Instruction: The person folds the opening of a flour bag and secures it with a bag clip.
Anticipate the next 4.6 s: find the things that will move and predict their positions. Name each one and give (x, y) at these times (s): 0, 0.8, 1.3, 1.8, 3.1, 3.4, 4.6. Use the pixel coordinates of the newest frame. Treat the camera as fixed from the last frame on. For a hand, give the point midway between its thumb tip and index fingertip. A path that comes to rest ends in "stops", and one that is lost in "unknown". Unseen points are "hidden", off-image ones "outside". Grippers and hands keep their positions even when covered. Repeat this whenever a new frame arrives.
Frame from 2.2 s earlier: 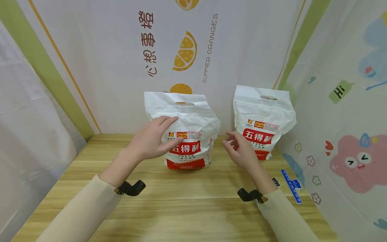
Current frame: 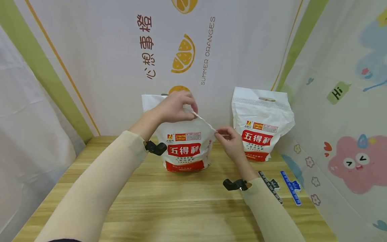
left hand: (192, 116) (187, 119) (187, 117) (187, 118) (182, 113) (179, 112) (186, 114)
right hand: (213, 133) (204, 132) (203, 132) (202, 131) (209, 136) (210, 136) (203, 129)

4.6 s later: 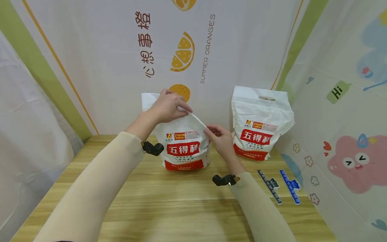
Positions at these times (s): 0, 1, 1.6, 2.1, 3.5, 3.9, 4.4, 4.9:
black bag clip: (270, 186) (270, 186) (270, 186) (270, 186) (259, 173) (253, 150) (246, 130) (233, 122)
right hand: (203, 129) (219, 136) (256, 153) (267, 171) (260, 170) (255, 147) (249, 130) (237, 124)

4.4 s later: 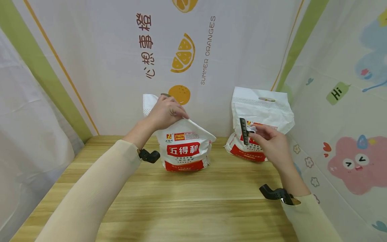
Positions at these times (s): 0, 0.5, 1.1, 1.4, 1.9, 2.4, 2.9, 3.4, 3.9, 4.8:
black bag clip: (246, 131) (233, 123) (216, 123) (208, 124) (203, 126) (198, 125) (195, 123) (195, 123) (197, 125) (200, 124)
right hand: (249, 131) (237, 125) (221, 123) (214, 124) (207, 127) (202, 126) (200, 124) (199, 124) (201, 129) (207, 135)

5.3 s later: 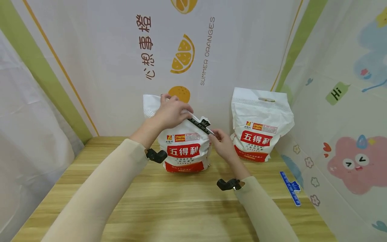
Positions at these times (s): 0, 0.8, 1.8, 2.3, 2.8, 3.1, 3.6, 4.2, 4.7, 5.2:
left hand: (189, 115) (179, 104) (141, 101) (146, 109) (151, 128) (151, 128) (168, 144) stops
right hand: (206, 134) (207, 135) (208, 133) (208, 134) (210, 138) (210, 138) (200, 145) stops

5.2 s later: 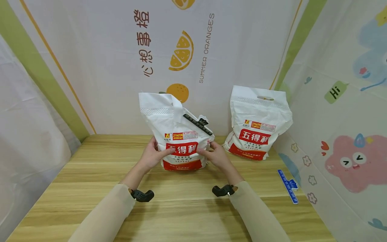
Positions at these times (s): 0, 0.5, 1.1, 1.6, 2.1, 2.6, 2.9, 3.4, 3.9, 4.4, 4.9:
white and red flour bag: (179, 134) (173, 133) (160, 132) (149, 129) (139, 127) (133, 125) (130, 124) stops
left hand: (167, 142) (161, 142) (149, 140) (139, 138) (129, 135) (122, 134) (120, 133) (117, 133) (108, 141) (141, 146) (168, 149)
right hand: (197, 145) (191, 143) (179, 141) (169, 138) (161, 135) (159, 137) (157, 135) (157, 135) (169, 138) (187, 145) (214, 148)

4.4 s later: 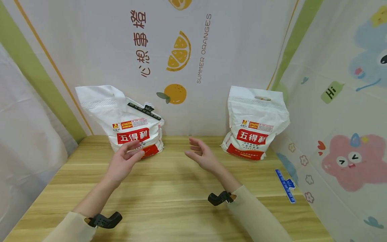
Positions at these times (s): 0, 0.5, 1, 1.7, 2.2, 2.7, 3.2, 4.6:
white and red flour bag: (255, 124) (255, 124) (255, 124) (255, 124) (255, 123) (254, 124) (251, 126) (229, 133)
left hand: (138, 147) (165, 150) (194, 141) (226, 130) (238, 128) (236, 130) (232, 132) (208, 141)
right hand: (184, 146) (212, 148) (251, 137) (274, 136) (264, 135) (260, 135) (258, 138) (237, 147)

